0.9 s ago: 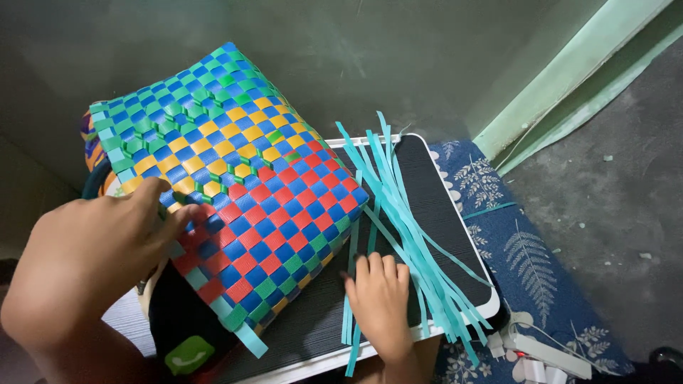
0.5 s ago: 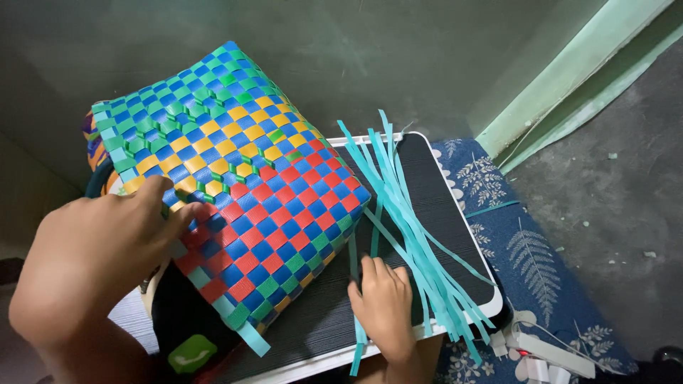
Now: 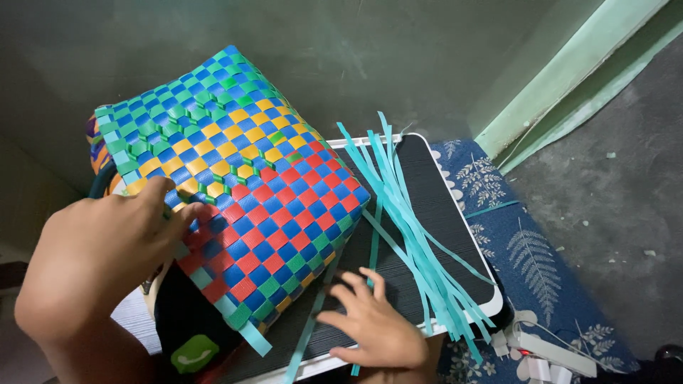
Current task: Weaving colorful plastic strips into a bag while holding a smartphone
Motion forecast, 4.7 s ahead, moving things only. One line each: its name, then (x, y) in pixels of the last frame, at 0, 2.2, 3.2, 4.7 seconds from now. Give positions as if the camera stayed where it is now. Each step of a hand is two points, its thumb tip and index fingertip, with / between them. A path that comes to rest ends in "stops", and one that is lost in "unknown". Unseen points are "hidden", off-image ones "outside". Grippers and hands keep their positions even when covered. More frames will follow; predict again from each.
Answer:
turquoise plastic strip: (315, 315) (414, 296) (387, 320) (382, 283)
left hand: (169, 233)/(191, 207) (360, 316)/(399, 301) (316, 243)/(307, 257) (275, 226)/(262, 238)
right hand: (330, 356)/(321, 319) (423, 347)/(427, 343) (356, 316)/(370, 301) (322, 247)/(318, 244)

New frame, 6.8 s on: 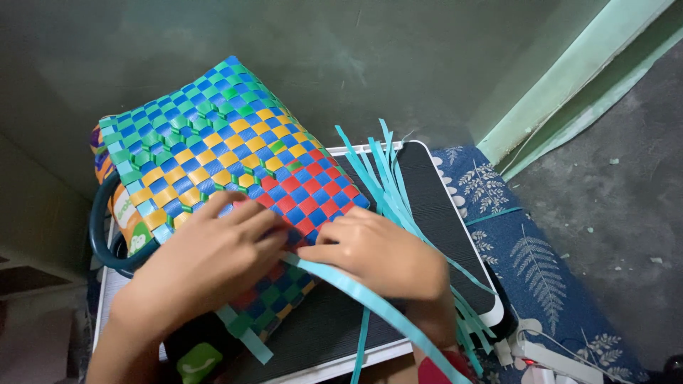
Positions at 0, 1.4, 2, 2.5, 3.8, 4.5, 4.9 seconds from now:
turquoise plastic strip: (374, 302) (355, 318) (353, 312) (376, 306) (355, 295) (346, 298) (329, 312)
left hand: (272, 251)/(276, 245) (296, 272)/(279, 270) (292, 264)/(276, 268) (282, 231)/(266, 226) (182, 252)/(179, 258) (202, 249)/(202, 253) (206, 244)/(201, 243)
right hand: (317, 270)/(303, 259) (315, 271)/(317, 275) (311, 274)/(317, 263) (328, 262)/(316, 255) (310, 249)/(281, 253) (301, 253)/(278, 257) (305, 255)/(283, 264)

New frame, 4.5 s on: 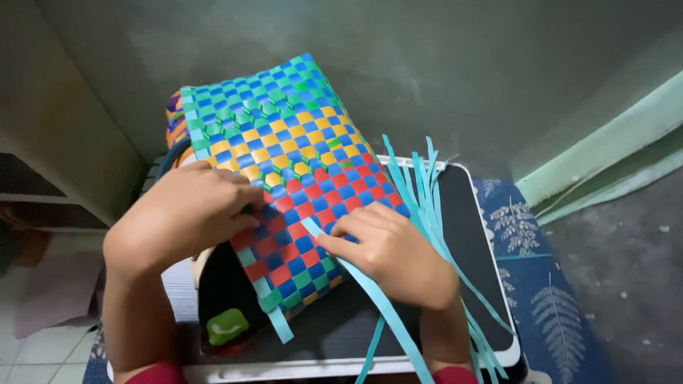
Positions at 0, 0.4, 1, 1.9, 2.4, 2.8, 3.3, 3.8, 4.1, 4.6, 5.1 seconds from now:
turquoise plastic strip: (376, 295) (356, 305) (344, 302) (366, 339) (370, 339) (359, 330) (322, 296) (393, 306) (377, 307) (431, 319) (427, 320)
multicolored checkered woven bag: (286, 181) (288, 180) (290, 177) hidden hidden hidden (299, 158) (301, 159) (303, 159) (308, 160) (309, 159)
left hand: (250, 219)/(247, 223) (253, 216)/(248, 213) (268, 215)/(263, 209) unknown
right hand: (340, 243)/(320, 242) (343, 246)/(322, 250) (323, 253)/(311, 250) (346, 248)/(335, 248) (351, 248)/(340, 250) (351, 246)/(339, 251) (350, 221)/(336, 222) (354, 219)/(332, 217) (346, 218)/(330, 219) (347, 233)/(331, 234) (337, 247)/(338, 237)

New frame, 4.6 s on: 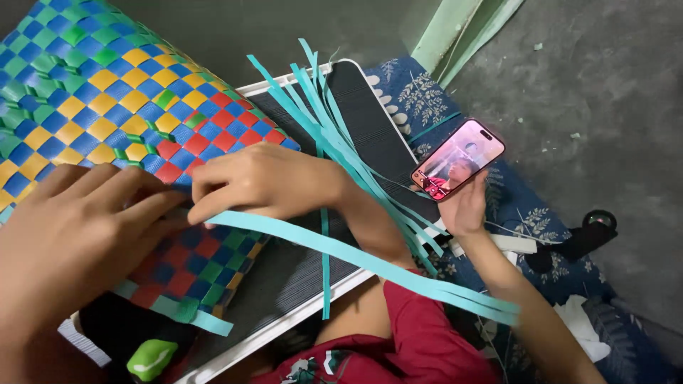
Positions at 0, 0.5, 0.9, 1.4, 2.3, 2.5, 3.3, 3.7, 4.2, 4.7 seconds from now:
turquoise plastic strip: (344, 252) (340, 255) (289, 264) (309, 253) (249, 314) (224, 312) (269, 299) (284, 293) (268, 271) (243, 242)
multicolored checkered woven bag: (126, 144) (126, 142) (130, 144) (117, 151) (101, 155) (100, 158) (125, 150) (112, 152) (113, 149) (107, 152)
left hand: (175, 214)/(167, 207) (169, 215)/(170, 199) (129, 202)/(118, 181) (128, 203)/(112, 181) (140, 206)/(112, 161) (138, 206)/(114, 160) (149, 203)/(126, 153) (135, 206)/(117, 154) (143, 209)/(123, 155) (121, 189)/(97, 183)
right hand: (210, 216)/(196, 223) (206, 237)/(208, 221) (225, 208)/(207, 220) (198, 206)/(198, 216) (167, 217)/(191, 235) (164, 210)/(189, 230) (183, 204)/(206, 228) (183, 207)/(199, 225) (199, 216)/(201, 219) (198, 201)/(185, 214)

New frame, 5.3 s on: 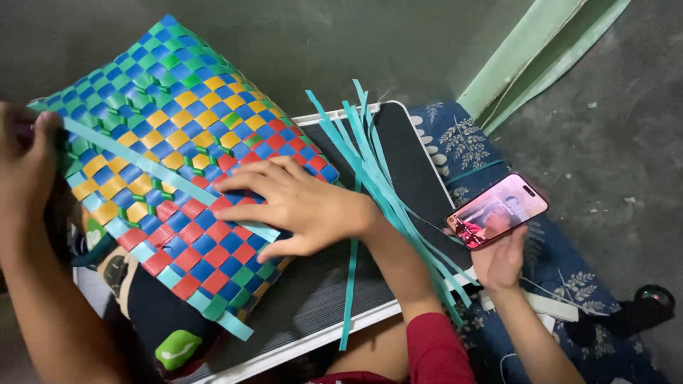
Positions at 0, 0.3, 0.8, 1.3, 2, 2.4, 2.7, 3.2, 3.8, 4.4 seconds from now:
turquoise plastic strip: (165, 175) (146, 160) (188, 150) (186, 155) (157, 139) (128, 124) (129, 126) (152, 137) (156, 128) hidden
left hand: (52, 115)/(41, 126) (46, 106)/(66, 130) (83, 117)/(83, 87) (175, 157)/(193, 128) (159, 131)/(138, 133) (122, 115)/(111, 118) (128, 118)/(120, 110) (133, 136)/(124, 108) (206, 194)/(200, 170) (211, 189)/(191, 182)
right hand: (255, 263)/(218, 218) (268, 241)/(249, 236) (245, 253)/(221, 232) (252, 232)/(224, 213) (251, 250)/(230, 229) (250, 220)/(232, 201) (250, 221)/(234, 210) (251, 224)/(239, 209) stops

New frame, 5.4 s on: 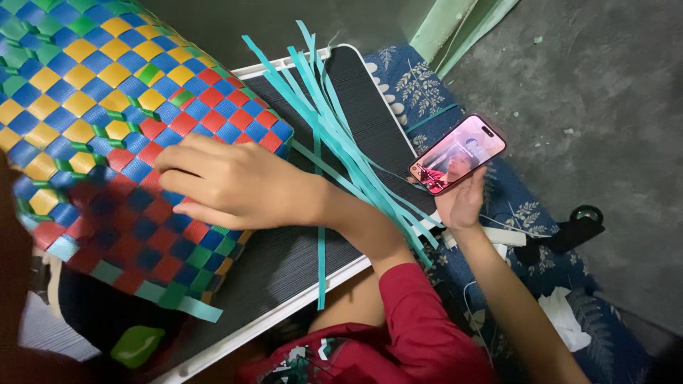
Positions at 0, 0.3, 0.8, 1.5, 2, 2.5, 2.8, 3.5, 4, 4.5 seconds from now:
turquoise plastic strip: hidden hidden (160, 250) (94, 217) (26, 194) (1, 241) (13, 231) outside outside outside
multicolored checkered woven bag: (112, 126) (111, 123) (89, 125) (89, 125) (89, 125) (89, 125) (98, 121) (41, 142) (23, 160) (27, 158)
left hand: (76, 193)/(68, 198) (87, 240)/(64, 257) (139, 253)/(141, 266) (177, 249)/(142, 224) (128, 238)/(91, 158) (113, 233)/(106, 212) (53, 213)/(50, 195) (81, 207)/(74, 201) (68, 201)/(65, 200) (71, 205)/(66, 204)
right hand: (177, 209)/(170, 188) (170, 195)/(169, 185) (165, 266)/(147, 243) (194, 164)/(171, 161) (181, 196)/(157, 186) (179, 239)/(142, 235) (167, 239)/(150, 220) (157, 220)/(141, 215) (153, 225)/(142, 220) (155, 233)/(147, 226)

